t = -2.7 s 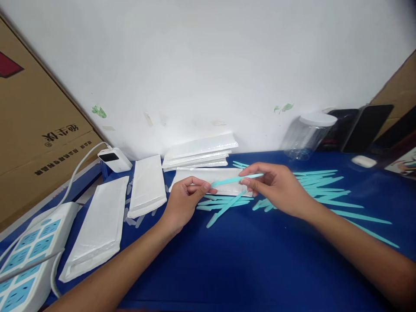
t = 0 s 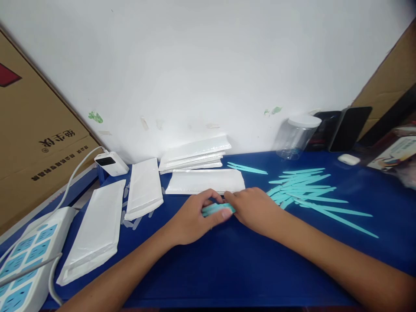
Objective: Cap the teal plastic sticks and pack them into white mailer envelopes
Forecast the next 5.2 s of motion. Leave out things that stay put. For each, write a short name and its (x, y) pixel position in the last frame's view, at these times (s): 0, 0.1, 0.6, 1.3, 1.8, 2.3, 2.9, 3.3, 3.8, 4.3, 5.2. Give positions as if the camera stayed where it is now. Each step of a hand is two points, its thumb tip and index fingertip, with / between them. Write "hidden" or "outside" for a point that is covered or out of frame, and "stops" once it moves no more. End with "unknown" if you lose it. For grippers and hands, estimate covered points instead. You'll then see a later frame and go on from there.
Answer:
bunch of teal plastic sticks: (220, 208) (223, 203) (222, 208) (249, 170) (255, 162) (250, 168) (245, 176) (244, 176) (245, 182) (245, 177) (236, 203)
white mailer envelope: (205, 181) (205, 181) (205, 181) (208, 181) (209, 179) (205, 172) stops
white mailer envelope: (144, 186) (144, 186) (144, 186) (144, 186) (144, 186) (144, 186) (143, 174) (194, 170) (202, 198) (196, 194) (199, 200)
left hand: (229, 209)/(223, 209) (216, 193)/(218, 200) (203, 191)/(220, 194) (207, 195)/(199, 179) (202, 190)/(202, 180) (153, 168)/(141, 175) (137, 161)/(137, 165) (185, 166)/(180, 182) (219, 228)/(203, 172) (209, 213)/(200, 175) (219, 213)/(212, 180)
right hand: (234, 206)/(230, 204) (238, 203)/(232, 199) (226, 212)/(224, 209) (239, 176)/(253, 184) (242, 167)/(250, 177) (246, 171)/(247, 174) (238, 178)/(243, 185) (226, 181)/(233, 193) (229, 187)/(233, 198) (236, 183)/(243, 175) (233, 196)/(226, 201)

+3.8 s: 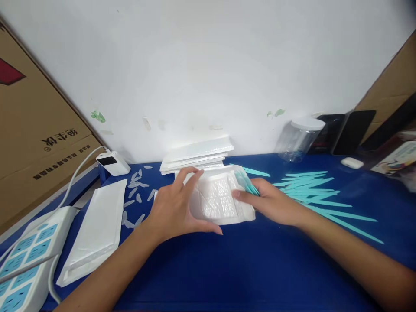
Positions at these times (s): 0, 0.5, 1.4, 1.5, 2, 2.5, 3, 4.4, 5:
bunch of teal plastic sticks: (248, 184) (248, 179) (239, 205) (240, 205) (236, 178) (238, 162) hidden hidden hidden
white mailer envelope: (205, 199) (198, 195) (201, 201) (202, 200) (212, 185) (219, 192) (225, 174) (206, 209) (206, 209)
teal plastic stick: hidden hidden hidden hidden hidden hidden hidden (257, 178) (261, 159)
left hand: (221, 230)/(205, 173) (210, 214)/(201, 176) (221, 214)/(214, 181) (222, 212)/(213, 182) (223, 199)/(210, 183) (214, 192)/(205, 179) (191, 173)/(192, 183) (203, 184)/(205, 182) (202, 180)/(200, 179)
right hand: (232, 189)/(235, 200) (238, 184)/(245, 176) (236, 197)/(228, 203) (237, 196)/(228, 202) (270, 163)/(260, 152) (248, 180)/(250, 188) (254, 174)/(255, 184) (260, 178)/(266, 183) (277, 156)/(280, 160)

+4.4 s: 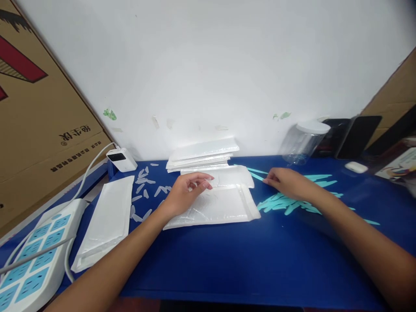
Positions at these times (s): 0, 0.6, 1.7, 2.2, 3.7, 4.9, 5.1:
teal plastic stick: (261, 179) (266, 160) (238, 177) (226, 192) (229, 199) stops
handful of clear plastic caps: (144, 185) (144, 185) (144, 185) (144, 185) hidden (158, 184) (158, 183)
left hand: (211, 181)/(212, 180) (209, 178)/(206, 177) (213, 181)/(210, 185) (188, 176)/(186, 177) (166, 168)/(162, 165) (169, 180)/(164, 182) (172, 178)/(165, 188)
right hand: (265, 178)/(270, 183) (283, 158)/(285, 161) (247, 175)/(246, 176) (237, 192)/(238, 195) (259, 170)/(261, 175) stops

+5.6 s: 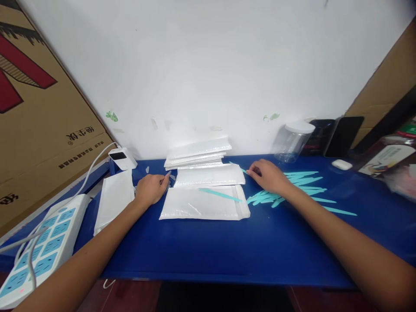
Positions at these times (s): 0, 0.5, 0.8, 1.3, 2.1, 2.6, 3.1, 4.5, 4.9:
teal plastic stick: (246, 172) (249, 174) (250, 172) (249, 172) (258, 160) (254, 156) (252, 153) (224, 168) (226, 167)
handful of clear plastic caps: (157, 175) (158, 170) (159, 167) (167, 173) (184, 199) stops
left hand: (171, 176)/(162, 190) (160, 155)/(154, 167) (166, 159)/(158, 162) (174, 163)/(167, 167) (185, 159)/(183, 179) (195, 195)/(189, 189) (199, 182)/(193, 190) (197, 166)/(198, 176) (199, 167)/(199, 177)
right hand: (249, 171)/(250, 174) (250, 173)/(254, 177) (253, 172)/(257, 178) (252, 173)/(257, 178) (265, 160)/(265, 165) (261, 155)/(259, 158) (259, 153)/(258, 157) (233, 166)/(232, 167) (236, 164)/(234, 166)

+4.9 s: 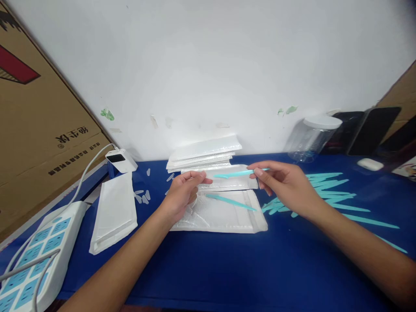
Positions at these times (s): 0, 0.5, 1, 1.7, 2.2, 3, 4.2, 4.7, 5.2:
teal plastic stick: (240, 173) (236, 180) (231, 192) (233, 196) stops
teal plastic stick: hidden hidden hidden hidden (305, 167) (248, 178) (243, 183) stops
left hand: (206, 171)/(206, 183) (216, 180)/(210, 189) (195, 181)/(172, 195) (193, 213)/(186, 210) (207, 187)/(205, 193) (216, 187)/(214, 198) (218, 193)/(212, 204) (219, 196)/(215, 205) (219, 198)/(216, 207)
right hand: (252, 169)/(247, 170) (247, 178)/(241, 175) (242, 194)/(235, 195) (313, 170)/(311, 170) (306, 166)/(308, 170) (250, 182)/(248, 185) (252, 185)/(240, 181) (253, 185)/(241, 183) (253, 187)/(242, 185)

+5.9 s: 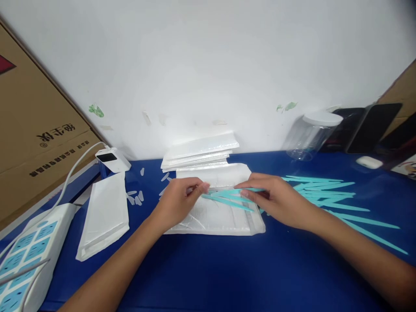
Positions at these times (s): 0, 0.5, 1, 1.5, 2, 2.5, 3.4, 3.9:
teal plastic stick: (234, 191) (226, 201) stops
teal plastic stick: hidden hidden hidden hidden (306, 177) (284, 155) (233, 191) (232, 189)
left hand: (210, 184)/(206, 197) outside/(260, 305) unknown
right hand: (242, 192)/(233, 193) (244, 190)/(234, 187) (254, 177)/(248, 179) (269, 163)/(265, 164) (303, 177)/(303, 178) (282, 157)/(283, 159) (243, 197)/(230, 197) (246, 196)/(233, 194)

